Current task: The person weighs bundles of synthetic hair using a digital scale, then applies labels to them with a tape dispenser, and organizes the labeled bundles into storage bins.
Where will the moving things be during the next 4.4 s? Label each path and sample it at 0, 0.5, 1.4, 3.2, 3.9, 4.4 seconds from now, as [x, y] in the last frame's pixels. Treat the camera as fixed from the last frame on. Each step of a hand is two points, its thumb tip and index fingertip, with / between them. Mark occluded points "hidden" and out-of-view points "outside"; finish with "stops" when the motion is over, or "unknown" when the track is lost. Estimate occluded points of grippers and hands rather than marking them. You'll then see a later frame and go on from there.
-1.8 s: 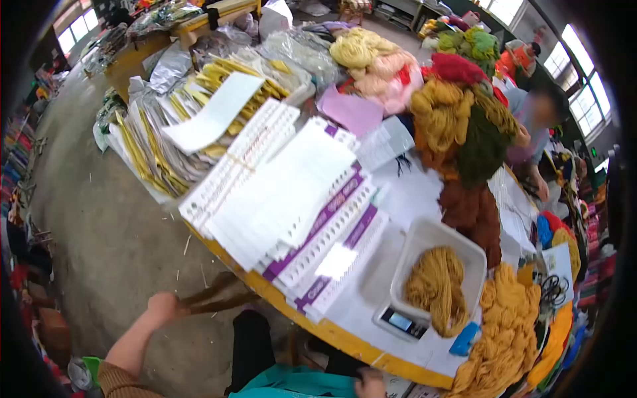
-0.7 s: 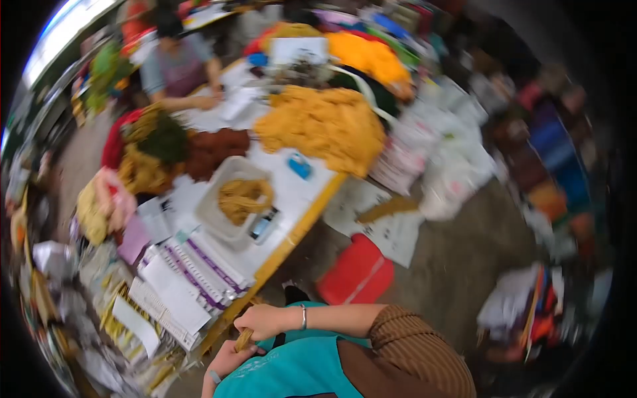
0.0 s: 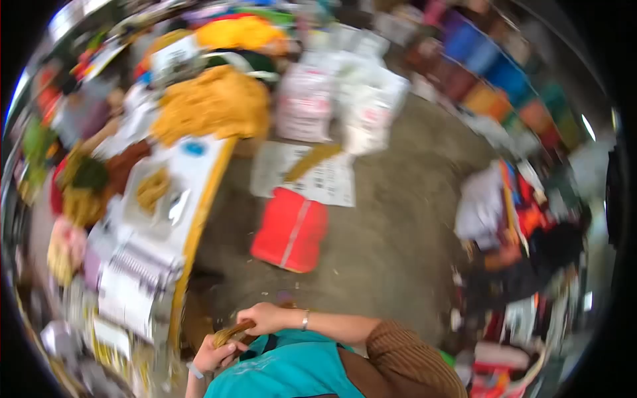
mustard-brown fiber bundle: [232, 331] outside outside hidden outside outside
left hand: [233, 345]/[244, 349] outside outside unknown
right hand: [249, 332]/[241, 323] outside outside unknown

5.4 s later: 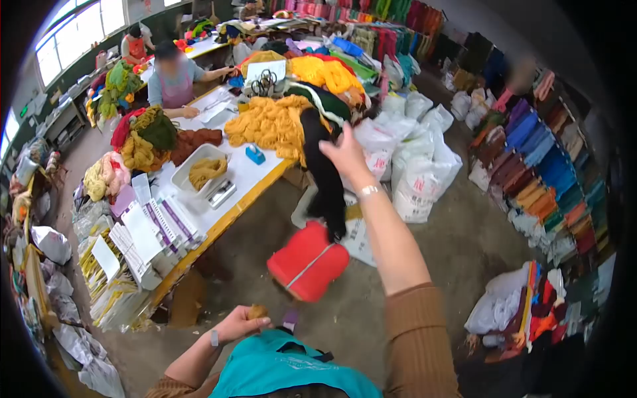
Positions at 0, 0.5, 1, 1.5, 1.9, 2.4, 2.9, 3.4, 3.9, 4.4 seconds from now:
mustard-brown fiber bundle: [258, 312] [411, 246] [498, 225] [529, 213] [540, 211] [551, 209] [562, 221] [569, 241] [573, 254] [570, 262]
thin black fiber bundle: [324, 174] [368, 113] hidden hidden hidden hidden hidden hidden hidden hidden
left hand: [268, 320]/[270, 327] [416, 255]/[417, 266] [503, 226]/[496, 235] [532, 214]/[529, 222] [542, 215]/[539, 223] [556, 215]/[558, 215] [563, 231]/[564, 231] [568, 246]/[569, 248] [574, 254]/[574, 256] [571, 258]/[571, 259]
right hand: [325, 144]/[344, 124] [416, 251]/[392, 234] [499, 229]/[497, 227] [528, 216]/[528, 211] [543, 210]/[542, 208] [550, 215]/[549, 215] [564, 220]/[563, 220] [571, 241]/[571, 241] [572, 254]/[571, 254] [562, 287]/[561, 289]

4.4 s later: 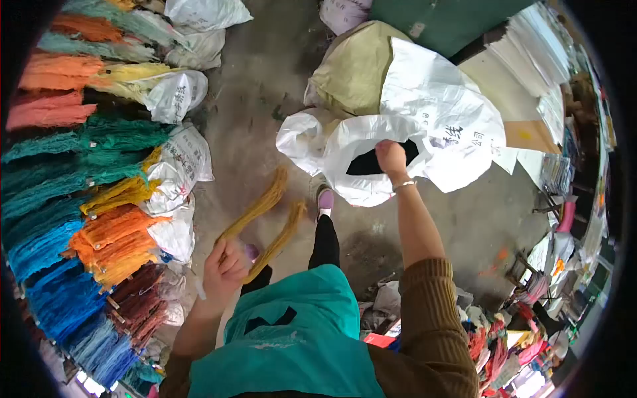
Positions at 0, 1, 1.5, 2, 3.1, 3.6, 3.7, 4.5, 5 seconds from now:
mustard-brown fiber bundle: [244, 229] [246, 216] [233, 232] [228, 231] [188, 284] [197, 362] [199, 371] outside outside
black fiber bundle: hidden hidden [409, 178] [388, 166] [389, 183] [256, 338] [239, 353] outside outside
white woven sack of black fiber: [368, 161] [390, 191] [389, 168] [382, 171] [382, 171] hidden hidden hidden hidden
left hand: [219, 239]/[226, 253] [224, 236]/[232, 244] [207, 246]/[214, 253] [205, 245]/[211, 252] [175, 295]/[181, 301] unknown
right hand: [376, 145]/[378, 149] [333, 199]/[334, 191] [420, 182]/[424, 178] [378, 173]/[375, 183] [404, 195]/[415, 188] unknown

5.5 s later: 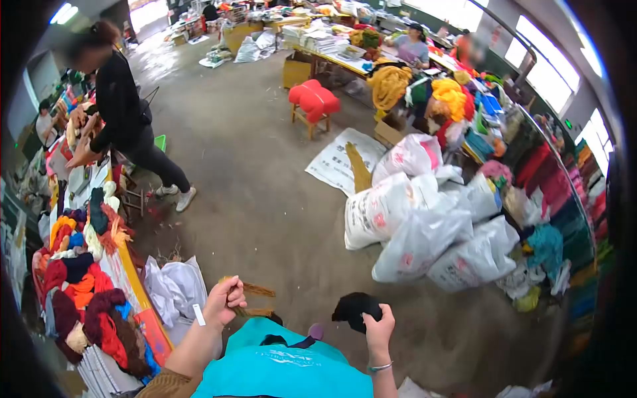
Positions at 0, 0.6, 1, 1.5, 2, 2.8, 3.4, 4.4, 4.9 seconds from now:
mustard-brown fiber bundle: [244, 294] [247, 109] [257, 66] [275, 47] [307, 53] [323, 62] [320, 70] [330, 72] [344, 104]
thin black fiber bundle: [388, 66] [388, 66] [388, 66] [388, 66] [388, 66] [388, 66] [387, 61] [388, 52] hidden
black fiber bundle: [356, 310] [331, 107] [333, 54] [326, 33] [332, 53] [391, 26] [386, 48] hidden hidden
left hand: [235, 277]/[238, 287] [246, 101]/[248, 105] [248, 61]/[250, 61] [269, 44]/[270, 44] [302, 50]/[303, 51] [320, 61]/[318, 61] [314, 68]/[313, 68] [329, 72]/[325, 74] [335, 105]/[329, 109]
right hand: [367, 313]/[373, 310] [348, 108]/[351, 105] [346, 53]/[348, 51] [334, 41]/[337, 41] [332, 58]/[337, 59] [396, 21]/[399, 20] [394, 60]/[397, 62] [338, 102]/[337, 106] [282, 173]/[281, 173]

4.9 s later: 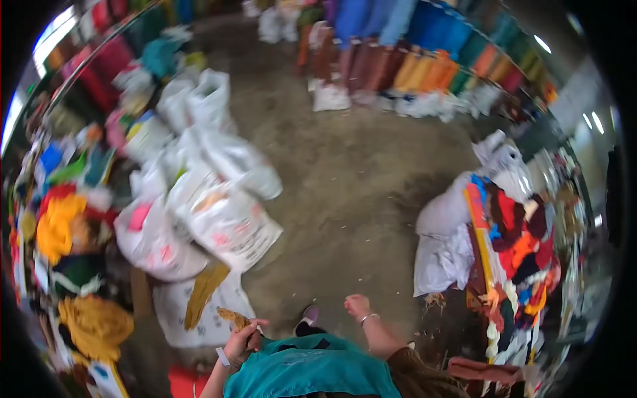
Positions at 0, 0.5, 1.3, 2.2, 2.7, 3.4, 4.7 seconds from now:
mustard-brown fiber bundle: [235, 319] [364, 154] [462, 100] [491, 107] [491, 118] [495, 111] [501, 105]
black fiber bundle: hidden hidden hidden hidden [511, 158] [519, 139] [533, 114]
left hand: [253, 324]/[265, 327] [370, 156]/[375, 162] [461, 97]/[462, 101] [490, 102]/[491, 105] [492, 109]/[493, 112] [495, 106]/[496, 109] [507, 112]/[505, 109]
right hand: [346, 299]/[345, 300] [395, 272]/[392, 275] [463, 163]/[460, 166] [509, 150]/[508, 151] [508, 156]/[508, 158] [524, 138]/[524, 138] [549, 102]/[548, 102]

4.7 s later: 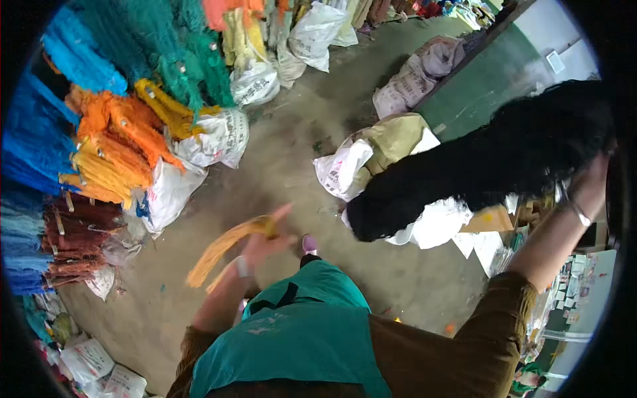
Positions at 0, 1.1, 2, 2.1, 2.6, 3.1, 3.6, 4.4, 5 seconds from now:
mustard-brown fiber bundle: [237, 237] [201, 202] [205, 259] [193, 273] [118, 365] outside outside hidden hidden
black fiber bundle: [478, 164] [241, 162] [197, 227] [193, 237] [120, 354] outside outside hidden hidden
black fiber bundle: hidden [441, 172] [417, 188] [401, 203] hidden hidden hidden hidden hidden
left hand: [286, 241]/[282, 206] [122, 176]/[132, 144] [132, 258]/[131, 256] [135, 272]/[133, 270] [117, 356]/[111, 349] outside outside unknown

